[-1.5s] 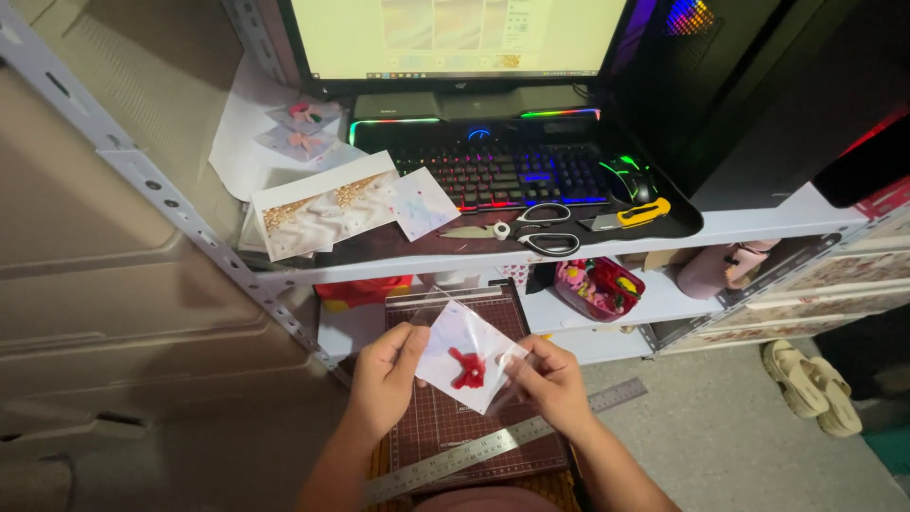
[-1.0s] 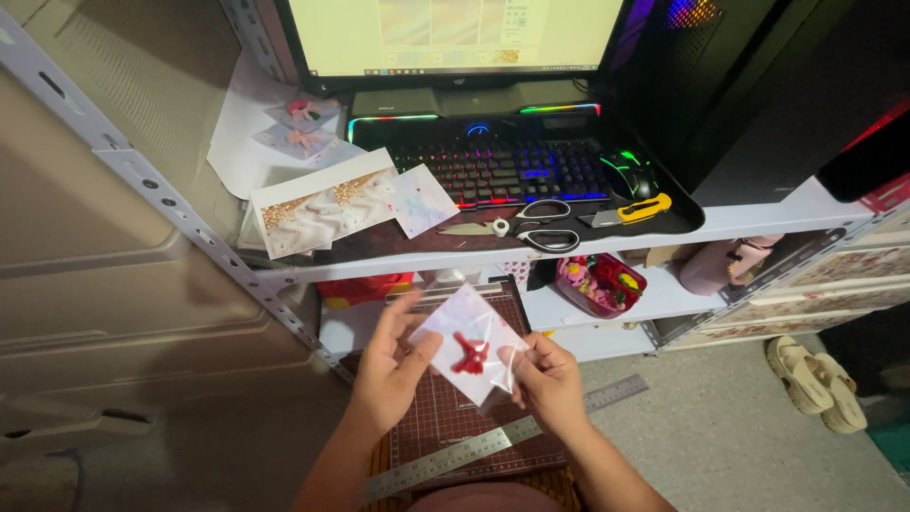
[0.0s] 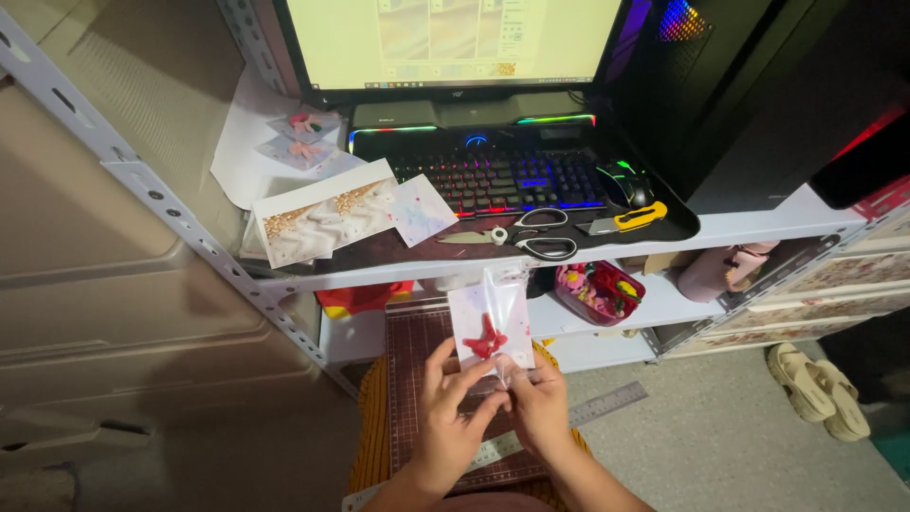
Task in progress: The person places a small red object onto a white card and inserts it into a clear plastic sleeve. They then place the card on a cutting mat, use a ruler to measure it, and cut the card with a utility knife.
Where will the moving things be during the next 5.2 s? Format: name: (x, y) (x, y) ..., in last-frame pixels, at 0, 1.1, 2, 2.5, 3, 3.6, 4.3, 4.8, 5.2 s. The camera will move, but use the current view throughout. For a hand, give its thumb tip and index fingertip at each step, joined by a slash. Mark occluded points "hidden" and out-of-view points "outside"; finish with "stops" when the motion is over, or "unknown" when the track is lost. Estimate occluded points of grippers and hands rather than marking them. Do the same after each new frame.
card with red bow in clear plastic sleeve: (491, 327) (486, 319) (465, 365) (468, 403) (492, 393) (496, 383) (503, 384) (508, 387) (510, 392)
left hand: (503, 398)/(490, 361) (505, 388)/(500, 367) (446, 353)/(449, 357) (494, 383)/(509, 359) (480, 341)/(477, 340) (480, 320)/(478, 321) (479, 316)/(479, 319) (479, 319)/(478, 323) (481, 325)/(480, 329)
right hand: (506, 361)/(501, 363) (507, 360)/(517, 384) (503, 369)/(510, 384) (496, 384)/(496, 383) (522, 357)/(523, 354) (531, 335)/(531, 335) (538, 328)/(537, 329) (539, 327)/(537, 332) (546, 323)/(538, 332)

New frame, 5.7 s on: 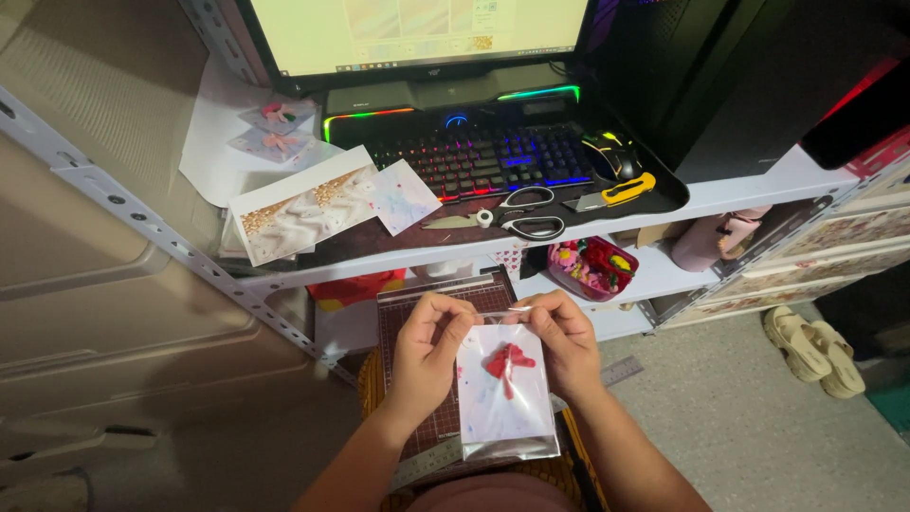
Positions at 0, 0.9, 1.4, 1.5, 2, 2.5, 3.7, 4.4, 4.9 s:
card with red bow in clear plastic sleeve: (505, 383) (498, 380) (493, 376) (493, 378) (497, 391) (481, 370) (414, 369) (493, 355) (475, 353)
left hand: (467, 311)/(468, 317) (464, 306)/(466, 310) (462, 308)/(465, 311) (463, 309)/(466, 312) (462, 307)/(466, 312) (445, 293)/(448, 294) (406, 304)/(417, 300) (482, 352)/(475, 296) (454, 324)/(460, 305)
right hand: (537, 310)/(528, 320) (540, 309)/(531, 316) (540, 311)/(530, 317) (539, 311)/(531, 318) (541, 312)/(530, 320) (535, 318)/(523, 279) (444, 392)/(446, 388) (473, 371)/(460, 394) (508, 323)/(506, 321)

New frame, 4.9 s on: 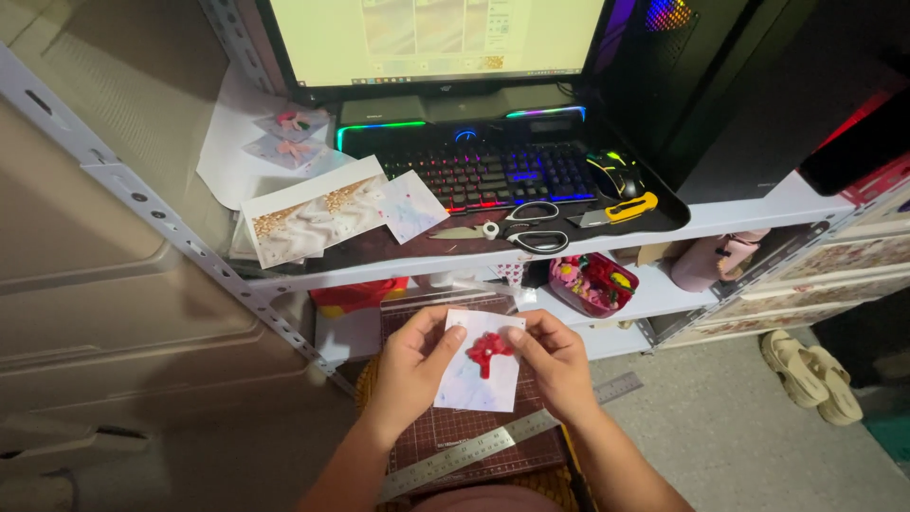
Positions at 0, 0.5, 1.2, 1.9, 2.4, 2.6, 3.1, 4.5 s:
card with red bow in clear plastic sleeve: (479, 361) (476, 351) (484, 368) (479, 366) (469, 362) (466, 360) (476, 373) (487, 396)
left hand: (461, 332)/(467, 313) (436, 322)/(435, 320) (468, 407)/(491, 355) (463, 407)/(483, 361) (456, 382)/(456, 330) (450, 373)/(456, 329) (464, 370)/(465, 324) (495, 365)/(499, 360)
right hand: (513, 333)/(510, 331) (491, 373)/(481, 363) (520, 352)/(500, 361) (499, 374)/(496, 367) (479, 388)/(485, 369) (502, 369)/(486, 360) (495, 345)/(491, 343) (492, 362)/(488, 364)

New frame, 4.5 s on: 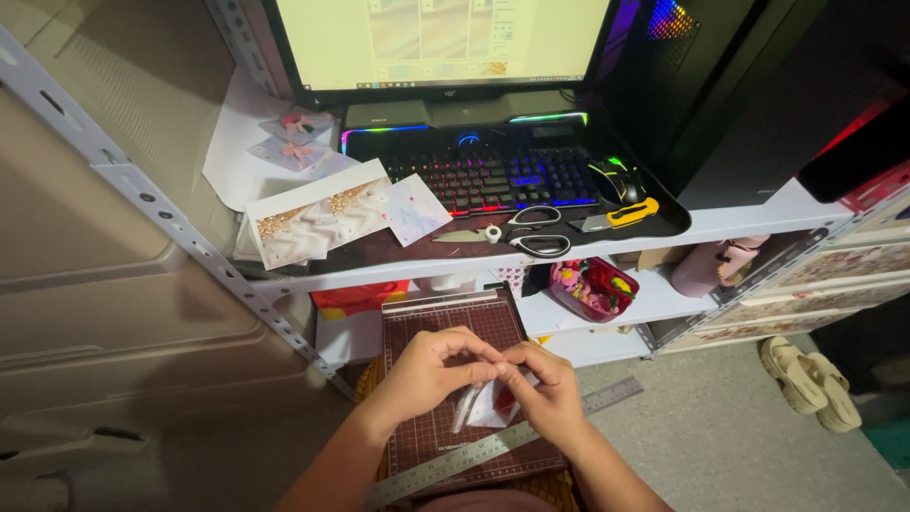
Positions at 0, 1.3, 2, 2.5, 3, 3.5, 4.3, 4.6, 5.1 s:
card with red bow in clear plastic sleeve: (492, 401) (522, 370) (476, 373) (495, 362) (497, 361) (479, 377) (477, 390) stops
left hand: (500, 370)/(503, 364) (396, 360)/(397, 345) (460, 325)/(466, 330) (421, 369)/(431, 323) (467, 347)/(451, 314) (476, 410)/(475, 409) (467, 429)/(470, 422) (470, 430)/(474, 409) (466, 424)/(467, 401)
right hand: (497, 367)/(492, 369) (546, 324)/(537, 326) (499, 338)/(499, 335) (517, 327)/(518, 325) (515, 331)/(516, 327) (510, 394)/(510, 400) (506, 425)/(504, 421) stops

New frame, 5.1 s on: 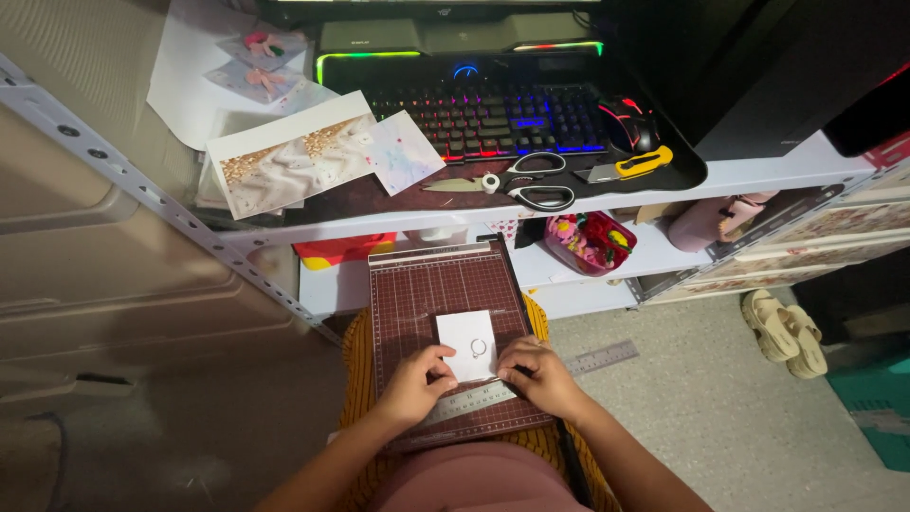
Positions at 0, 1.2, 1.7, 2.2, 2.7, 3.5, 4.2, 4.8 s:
card with red bow in clear plastic sleeve: (466, 346) (467, 344) (466, 345) (466, 346) (468, 346) (472, 320) (488, 353) (475, 357)
left hand: (454, 379)/(455, 356) (456, 377)/(446, 362) (455, 379)/(463, 374) (448, 380)/(451, 384) (469, 374)/(432, 318) (464, 353)/(433, 297) (471, 337)/(469, 317) (453, 317)/(458, 342)
right hand: (495, 375)/(497, 376) (491, 372)/(499, 376) (490, 371)/(498, 372) (490, 370)/(500, 371) (495, 369)/(504, 366) (514, 336)/(502, 311) (511, 324)/(509, 327) (507, 324)/(500, 328)

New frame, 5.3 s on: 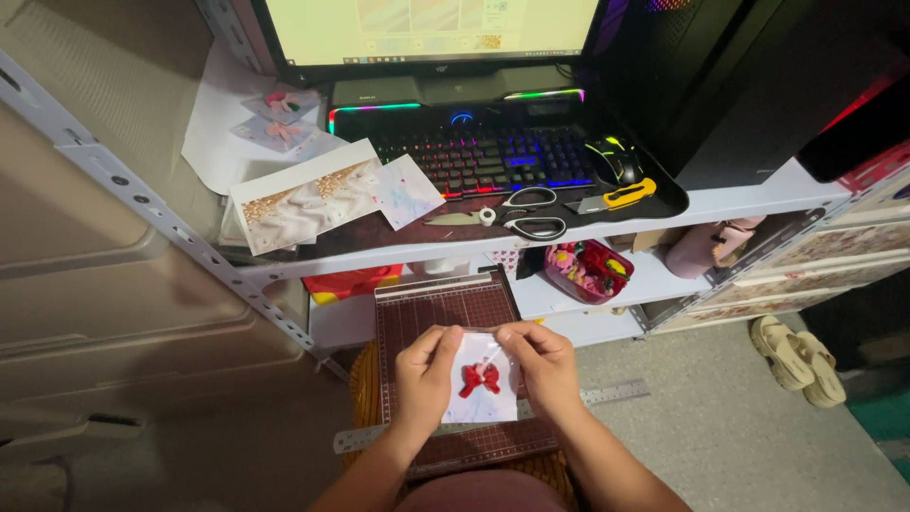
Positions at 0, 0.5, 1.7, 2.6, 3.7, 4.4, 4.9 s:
card with red bow in clear plastic sleeve: (481, 377) (474, 355) (253, 132) (251, 107) (276, 106) stops
small pastel watercolor card: (407, 192) (407, 192) (407, 192) (407, 192) (407, 192) (404, 188) (431, 242)
left hand: (455, 332)/(468, 349) (466, 333)/(467, 310) (246, 157)/(222, 140) (254, 131)/(205, 111) (402, 109)/(402, 109) (398, 222)/(375, 222) (418, 284)/(392, 242)
right hand: (503, 332)/(496, 339) (504, 314)/(498, 325) (460, 355)/(452, 354) (455, 355)/(448, 357) (370, 393)/(372, 399) (505, 323)/(515, 331) (533, 347)/(536, 345)

